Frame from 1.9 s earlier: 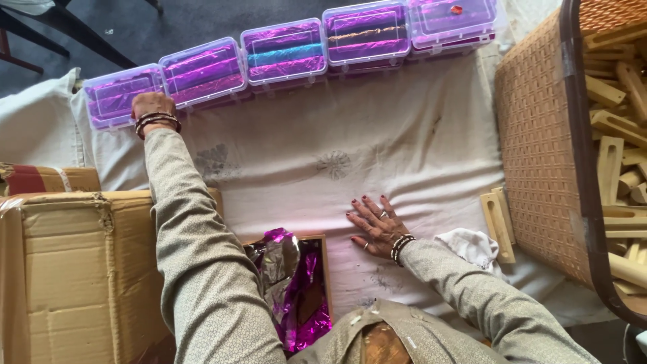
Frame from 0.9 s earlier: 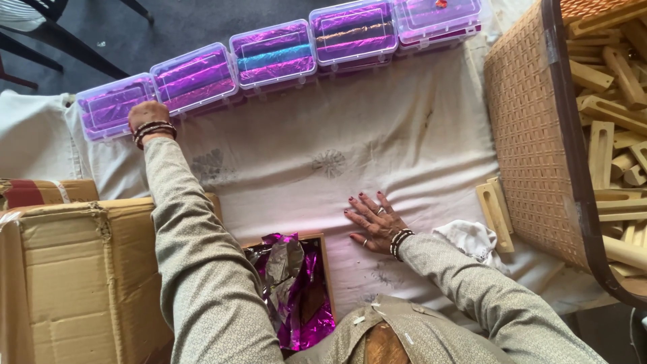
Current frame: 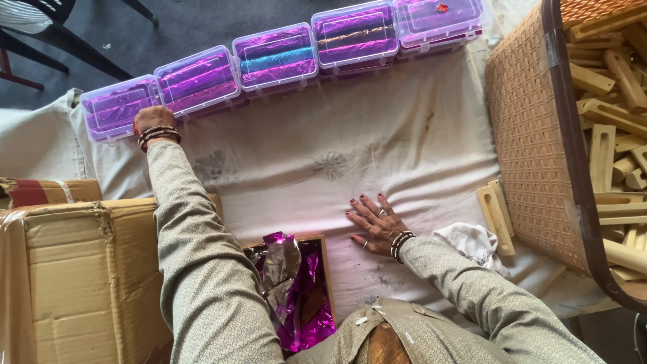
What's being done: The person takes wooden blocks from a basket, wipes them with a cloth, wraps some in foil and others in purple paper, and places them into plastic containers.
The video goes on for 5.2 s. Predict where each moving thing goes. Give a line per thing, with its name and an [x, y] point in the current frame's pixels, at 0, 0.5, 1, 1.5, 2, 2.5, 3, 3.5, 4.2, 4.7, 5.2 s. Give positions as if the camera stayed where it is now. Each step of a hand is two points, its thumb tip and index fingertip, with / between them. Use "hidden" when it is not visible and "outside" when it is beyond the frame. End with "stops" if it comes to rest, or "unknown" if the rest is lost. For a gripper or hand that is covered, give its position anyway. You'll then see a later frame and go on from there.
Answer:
clear plastic container with purple-wrapped blocks: [122, 107] [121, 108] [124, 114] [118, 80] [401, 258] [405, 246] [403, 246] [404, 243] [403, 240] [404, 242] [420, 260]
left hand: [157, 121]/[148, 116] [146, 114]/[136, 112] [142, 116]/[131, 119] [139, 97]/[92, 89] [402, 252]/[401, 246] [402, 269]/[412, 230] [392, 262]/[399, 228] [388, 255]/[399, 228] [389, 255]/[399, 227] [368, 245]/[396, 223] [394, 249]/[395, 230]
right hand: [353, 237]/[347, 212] [353, 239]/[347, 213] [355, 238]/[348, 212] [352, 245]/[347, 219] [389, 240]/[388, 231] [447, 266]/[454, 247] [432, 254]/[419, 237] [417, 263]/[419, 236] [414, 257]/[421, 236] [420, 259]/[423, 238] [442, 262]/[437, 240]

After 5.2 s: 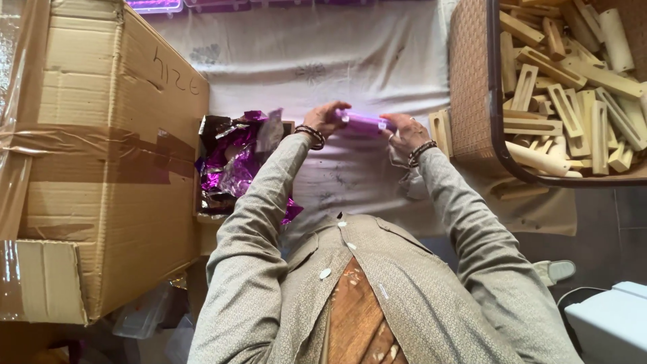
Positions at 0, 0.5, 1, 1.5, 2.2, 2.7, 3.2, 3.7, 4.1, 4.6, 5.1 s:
clear plastic container with purple-wrapped blocks: [363, 123] [368, 118] [369, 118] [370, 123] [361, 130] [381, 1] outside outside stops
left hand: [346, 125]/[350, 109] [349, 122]/[354, 100] [348, 121]/[353, 101] [360, 131]/[354, 107] [352, 131]/[343, 132] [374, 10]/[361, 10] outside [387, 97]/[380, 82] [363, 177]/[358, 149] stops
right hand: [382, 134]/[382, 117] [381, 136]/[390, 98] [381, 131]/[377, 110] [383, 136]/[393, 112] [378, 157]/[396, 129] [374, 136]/[380, 112] [376, 135]/[381, 115] [371, 139]/[377, 119] [369, 138]/[374, 118] [533, 89]/[525, 64] [575, 86]/[611, 76]

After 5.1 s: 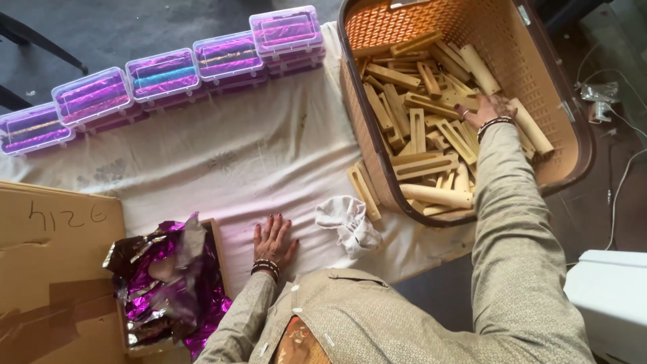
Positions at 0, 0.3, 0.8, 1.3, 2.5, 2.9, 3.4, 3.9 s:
slotted wooden block: hidden hidden hidden [442, 102] [394, 86] [304, 201] [318, 204] [318, 204]
slotted wooden block: hidden hidden hidden hidden [398, 78] [307, 192] [317, 187] [317, 187]
right hand: [454, 107]/[482, 90] [434, 107]/[466, 89] [416, 153]/[438, 131] [447, 109]/[453, 108] [390, 115]/[405, 92] [315, 219]/[317, 190] [463, 118]/[480, 107] [474, 142]/[474, 131]

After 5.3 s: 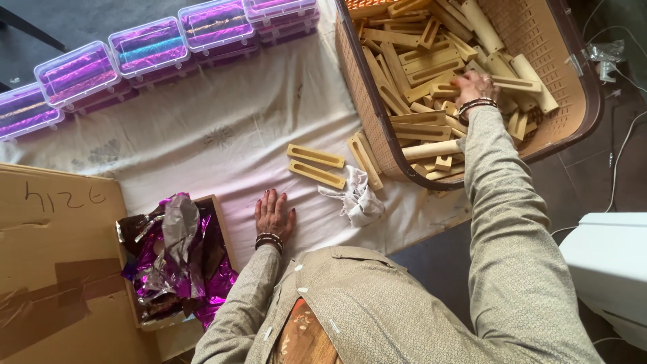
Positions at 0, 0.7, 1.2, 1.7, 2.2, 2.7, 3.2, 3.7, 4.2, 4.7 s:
slotted wooden block: [316, 175] [316, 175] [316, 175] [316, 175] [316, 175] [316, 181] [313, 173] [310, 165] [291, 192] hidden
slotted wooden block: hidden hidden [426, 47] [314, 144] [308, 132] stops
slotted wooden block: hidden hidden [413, 45] [305, 153] [326, 151] stops
white wiping cloth: [356, 197] [356, 197] [356, 197] [356, 197] [356, 197] [352, 189] [312, 194] [296, 185] [336, 175] [336, 199]
left hand: [292, 210]/[282, 193] [291, 210]/[282, 191] [293, 211]/[283, 193] [293, 210]/[283, 193] [295, 200]/[288, 184] [309, 187]/[301, 176] [327, 191]/[333, 196] [302, 185]/[307, 189] [289, 206]/[283, 197] [313, 159]/[319, 140]
right hand: [460, 104]/[456, 80] [417, 107]/[413, 83] [411, 49]/[422, 34] [312, 151]/[305, 139] [349, 231]/[346, 210] [357, 198]/[350, 191] [320, 194]/[318, 186] [323, 167]/[316, 161] [359, 155]/[356, 154] [337, 212]/[330, 199]

